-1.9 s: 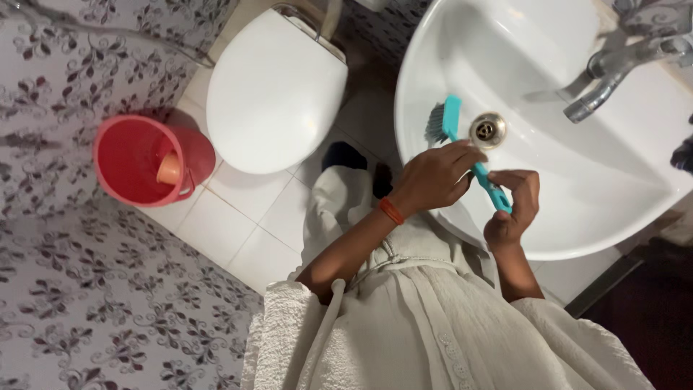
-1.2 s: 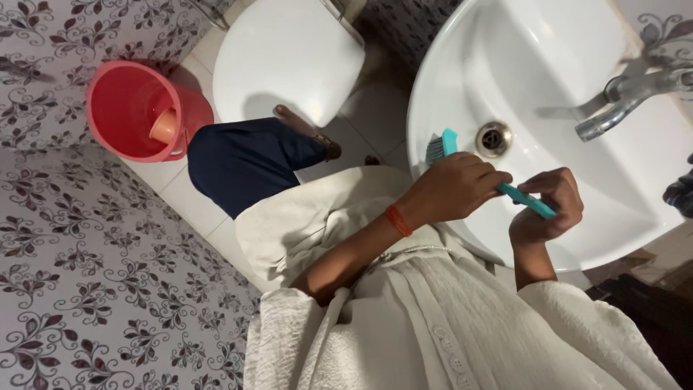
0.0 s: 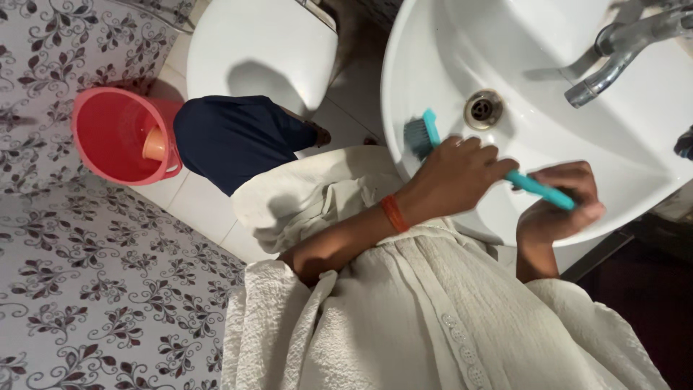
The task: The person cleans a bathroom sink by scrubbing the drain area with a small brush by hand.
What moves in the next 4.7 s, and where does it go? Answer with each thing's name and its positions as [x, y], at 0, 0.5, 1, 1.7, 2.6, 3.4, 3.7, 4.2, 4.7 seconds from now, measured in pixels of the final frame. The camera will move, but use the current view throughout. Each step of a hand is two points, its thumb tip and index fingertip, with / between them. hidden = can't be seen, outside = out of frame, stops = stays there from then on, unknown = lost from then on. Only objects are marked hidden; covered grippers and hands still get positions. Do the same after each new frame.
turquoise scrub brush: [487, 168] [472, 126] [476, 112] [461, 158] [464, 151] [462, 128] [469, 181] [480, 165] [499, 186]
left hand: [486, 176]/[505, 168] [468, 131]/[494, 124] [472, 122]/[501, 111] [449, 166]/[481, 166] [462, 165]/[482, 157] [457, 141]/[477, 130] [478, 195]/[484, 193] [484, 190]/[495, 173] [476, 218]/[515, 190]
right hand: [606, 210]/[543, 179] [530, 187]/[502, 146] [534, 179]/[507, 143] [522, 211]/[491, 170] [518, 204]/[487, 171] [500, 174]/[480, 156] [533, 213]/[498, 190] [495, 183]/[489, 181] [506, 193]/[511, 195]

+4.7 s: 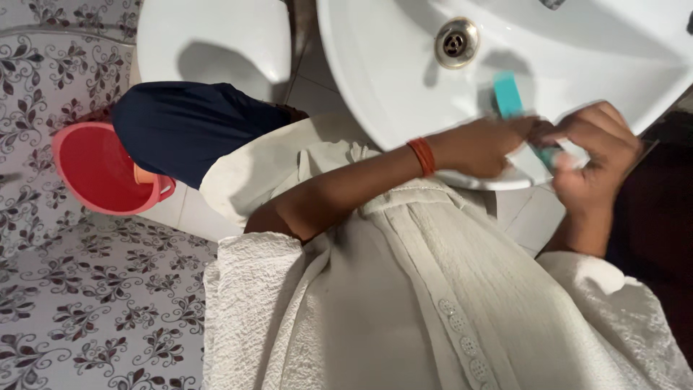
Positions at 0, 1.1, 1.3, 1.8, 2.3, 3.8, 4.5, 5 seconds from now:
turquoise scrub brush: [526, 129] [578, 105] [583, 150] [556, 163] [502, 112] [510, 90] [521, 119] [494, 115]
left hand: [506, 168]/[541, 125] [555, 167]/[592, 100] [538, 187]/[583, 129] [507, 211]/[556, 152] [496, 161]/[513, 102] [539, 145]/[537, 81] [544, 174]/[538, 107] [523, 157]/[519, 96]
right hand: [545, 140]/[545, 136] [667, 147]/[598, 127] [689, 186]/[601, 151] [679, 197]/[583, 156] [605, 132]/[542, 128] [623, 130]/[557, 111] [674, 134]/[579, 119] [602, 141]/[543, 130]

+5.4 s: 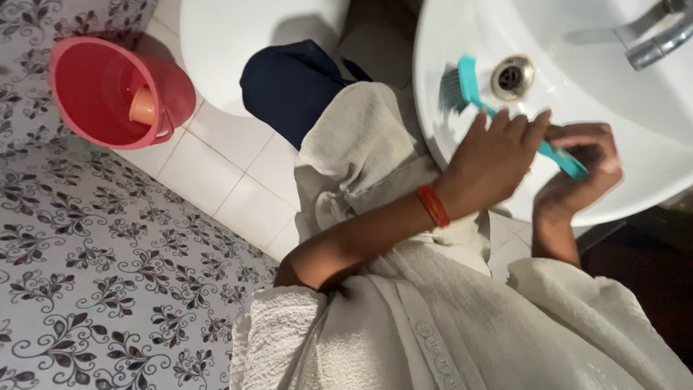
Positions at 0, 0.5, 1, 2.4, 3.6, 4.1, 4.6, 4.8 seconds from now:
turquoise scrub brush: [512, 125] [520, 109] [512, 104] [542, 169] [626, 165] [602, 182] [558, 202] [536, 189]
left hand: [524, 164]/[544, 109] [514, 142]/[552, 89] [510, 132]/[538, 94] [508, 216]/[531, 160] [565, 223]/[631, 165] [567, 249]/[609, 185] [531, 254]/[567, 191] [528, 217]/[543, 183]
right hand: [620, 170]/[557, 150] [607, 160]/[546, 140] [560, 177]/[532, 141] [584, 178]/[548, 174] [685, 217]/[636, 220] [671, 243]/[619, 232] [593, 245]/[593, 224] [536, 243]/[554, 221]

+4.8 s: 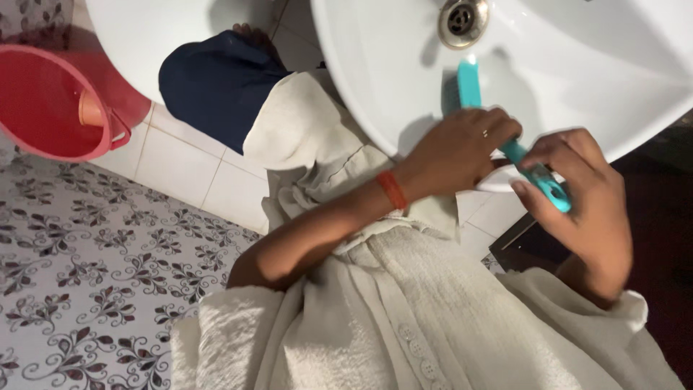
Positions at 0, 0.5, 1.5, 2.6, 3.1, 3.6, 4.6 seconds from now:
turquoise scrub brush: [505, 143] [474, 162] [399, 202] [414, 187] [418, 131] [414, 120] [414, 131]
left hand: [502, 175]/[512, 135] [465, 176]/[469, 162] [401, 224]/[408, 198] [400, 219]/[429, 191] [409, 162]/[443, 131] [401, 164]/[427, 116] [389, 168]/[408, 139]
right hand: [508, 202]/[525, 176] [478, 209]/[480, 182] [418, 255]/[413, 232] [428, 242]/[431, 227] [429, 193]/[429, 173] [412, 182]/[416, 155] [419, 181]/[426, 162]

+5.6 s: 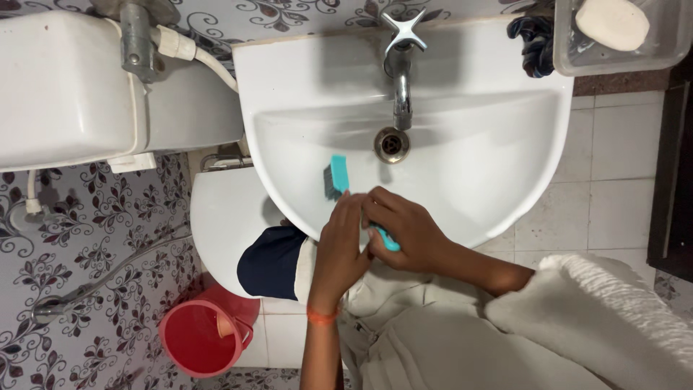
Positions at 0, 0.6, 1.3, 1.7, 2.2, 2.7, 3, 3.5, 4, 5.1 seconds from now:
turquoise scrub brush: [360, 209] [385, 237] [393, 216] [420, 224] [462, 226] [484, 201] [524, 191] [508, 196] [472, 204] [438, 238]
left hand: [376, 233]/[370, 197] [390, 262]/[389, 238] [409, 244]/[404, 215] [434, 256]/[431, 227] [456, 266]/[463, 220] [481, 244]/[484, 189] [508, 244]/[520, 180] [501, 244]/[508, 195] [466, 246]/[475, 202] [448, 258]/[455, 236]
right hand: [373, 235]/[367, 223] [400, 256]/[395, 247] [389, 263]/[401, 238] [416, 282]/[412, 247] [441, 286]/[442, 251] [436, 271]/[449, 248] [462, 265]/[472, 244] [453, 272]/[453, 246] [424, 268]/[418, 243] [417, 299]/[406, 290]

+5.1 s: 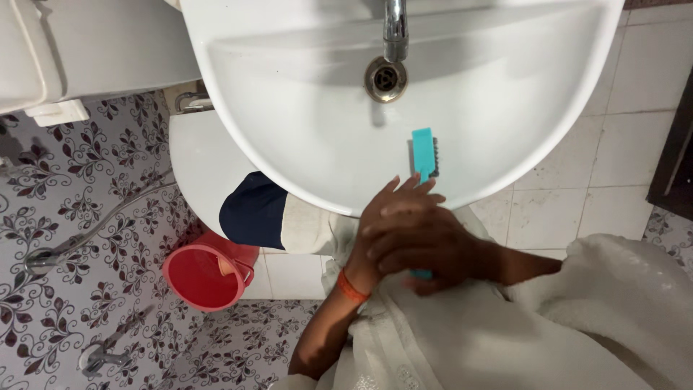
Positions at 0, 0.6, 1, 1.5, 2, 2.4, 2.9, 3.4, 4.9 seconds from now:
turquoise scrub brush: [423, 204] [388, 158] [367, 183] [328, 159] [332, 164] [339, 181] [332, 174] [315, 156] [333, 173]
left hand: [434, 226]/[443, 200] [405, 177]/[397, 152] [395, 201]/[378, 170] [338, 179]/[343, 163] [351, 189]/[345, 161] [363, 207]/[353, 178] [359, 209]/[348, 170] [344, 188]/[327, 147] [372, 204]/[341, 162]
right hand: [396, 272]/[385, 262] [401, 220]/[406, 209] [392, 262]/[378, 223] [374, 219]/[360, 202] [366, 207]/[359, 200] [383, 201]/[373, 202] [369, 205]/[362, 205] [339, 196]/[338, 191] [348, 184]/[348, 186]

